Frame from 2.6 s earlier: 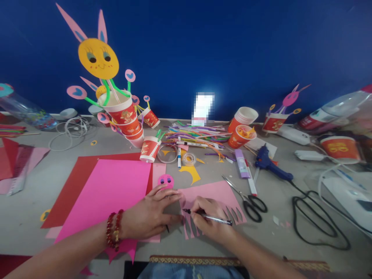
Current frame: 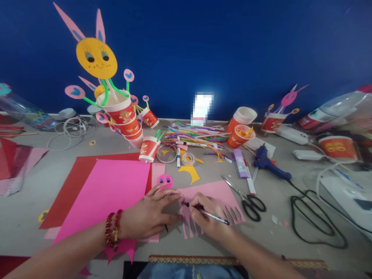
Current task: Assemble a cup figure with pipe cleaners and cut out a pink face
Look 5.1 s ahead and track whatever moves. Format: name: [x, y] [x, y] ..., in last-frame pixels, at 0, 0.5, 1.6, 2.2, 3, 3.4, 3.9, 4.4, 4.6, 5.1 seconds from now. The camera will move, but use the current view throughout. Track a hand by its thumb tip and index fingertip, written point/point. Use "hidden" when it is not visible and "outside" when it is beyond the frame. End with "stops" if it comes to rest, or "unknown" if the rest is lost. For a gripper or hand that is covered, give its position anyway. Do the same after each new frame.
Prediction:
right hand: [194, 206]/[193, 213] [194, 207]/[194, 213] [197, 210]/[197, 217] [198, 213]/[198, 219] [199, 213]/[200, 219] [201, 207]/[201, 213] [200, 206]/[199, 213] stops

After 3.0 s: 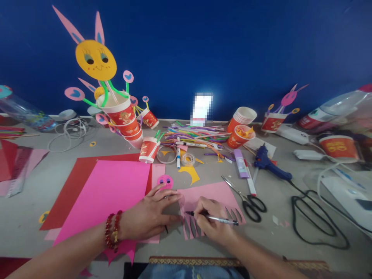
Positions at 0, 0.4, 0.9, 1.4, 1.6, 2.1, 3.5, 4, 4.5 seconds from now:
right hand: [199, 214]/[200, 220] [201, 208]/[201, 214] [200, 207]/[199, 214] [199, 206]/[200, 213] [199, 206]/[200, 213] [199, 205]/[199, 212] [199, 208]/[198, 214] [199, 210]/[202, 218] [201, 210]/[204, 218]

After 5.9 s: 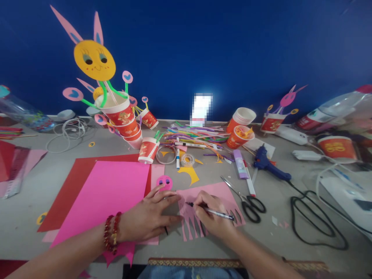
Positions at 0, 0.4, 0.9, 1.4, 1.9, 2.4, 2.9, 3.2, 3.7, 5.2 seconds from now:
black marker pen: [210, 211] [211, 210] [210, 210] [211, 211] [212, 213] [214, 213] [215, 214] [215, 215] [214, 215] [227, 228]
left hand: [167, 226]/[183, 220] [166, 227]/[182, 220] [167, 226]/[183, 220] [166, 226]/[183, 220] [166, 226]/[183, 220] [166, 226]/[183, 220] [165, 225]/[183, 220] [165, 225]/[183, 220] [165, 225]/[184, 220] [179, 216]/[185, 220]
right hand: [198, 205]/[198, 212] [199, 205]/[199, 210] [199, 206]/[198, 211] [200, 206]/[200, 212] [200, 207]/[201, 214] [200, 208]/[203, 215] [201, 210]/[204, 217] [200, 210]/[204, 218] [201, 212]/[205, 218] [207, 221]/[209, 227]

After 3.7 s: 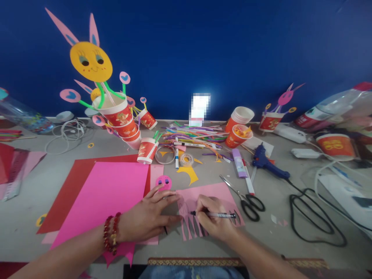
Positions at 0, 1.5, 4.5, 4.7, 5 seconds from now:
black marker pen: [213, 214] [232, 233] [241, 209] [248, 209] [226, 168]
left hand: [164, 225]/[183, 220] [178, 216]/[184, 219] [224, 192]/[225, 194] [229, 189]/[228, 189] [208, 150]/[204, 151]
right hand: [200, 211]/[204, 218] [206, 220]/[208, 226] unknown

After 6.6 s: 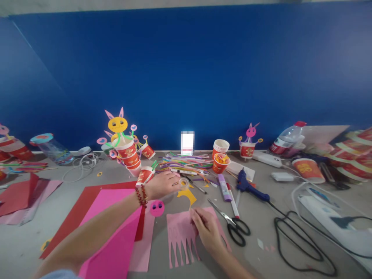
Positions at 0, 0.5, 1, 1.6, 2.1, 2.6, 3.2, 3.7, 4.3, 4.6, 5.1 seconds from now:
white marker with blue tip: hidden [192, 210] [201, 215] [211, 220] [209, 220] [208, 214] [205, 212] [206, 213] [199, 216] [190, 220] [189, 221]
light pink paper with jagged cut edge: [192, 229] [192, 229] [192, 229] [192, 229] [190, 221] [187, 218] [188, 216] [186, 216] [189, 210] stops
left hand: [176, 186]/[178, 188] [176, 216]/[179, 214] [167, 227]/[161, 242] [171, 191]/[173, 191] [160, 231]/[173, 225] [164, 225]/[175, 221] [164, 225]/[176, 221] [165, 225]/[176, 221] [163, 233]/[175, 230] [164, 237]/[175, 234] [164, 237]/[174, 234]
right hand: [191, 209]/[195, 226] [189, 205]/[188, 212] unknown

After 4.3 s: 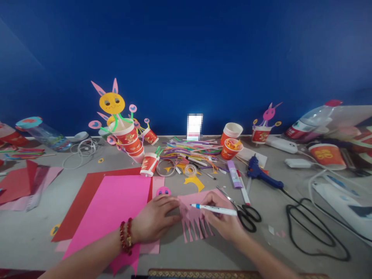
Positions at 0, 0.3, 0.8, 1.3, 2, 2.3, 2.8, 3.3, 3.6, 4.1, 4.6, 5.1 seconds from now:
white marker with blue tip: [214, 209] [203, 212] [202, 214] stops
right hand: [202, 206]/[204, 211] [193, 211]/[196, 217] [193, 212]/[196, 218] [194, 213]/[196, 218] [194, 213]/[194, 218] [194, 214]/[195, 219] [195, 216]/[196, 220] [193, 212]/[195, 217] [193, 213]/[195, 218] [193, 213]/[195, 217] [194, 214]/[196, 218] [195, 216]/[196, 220]

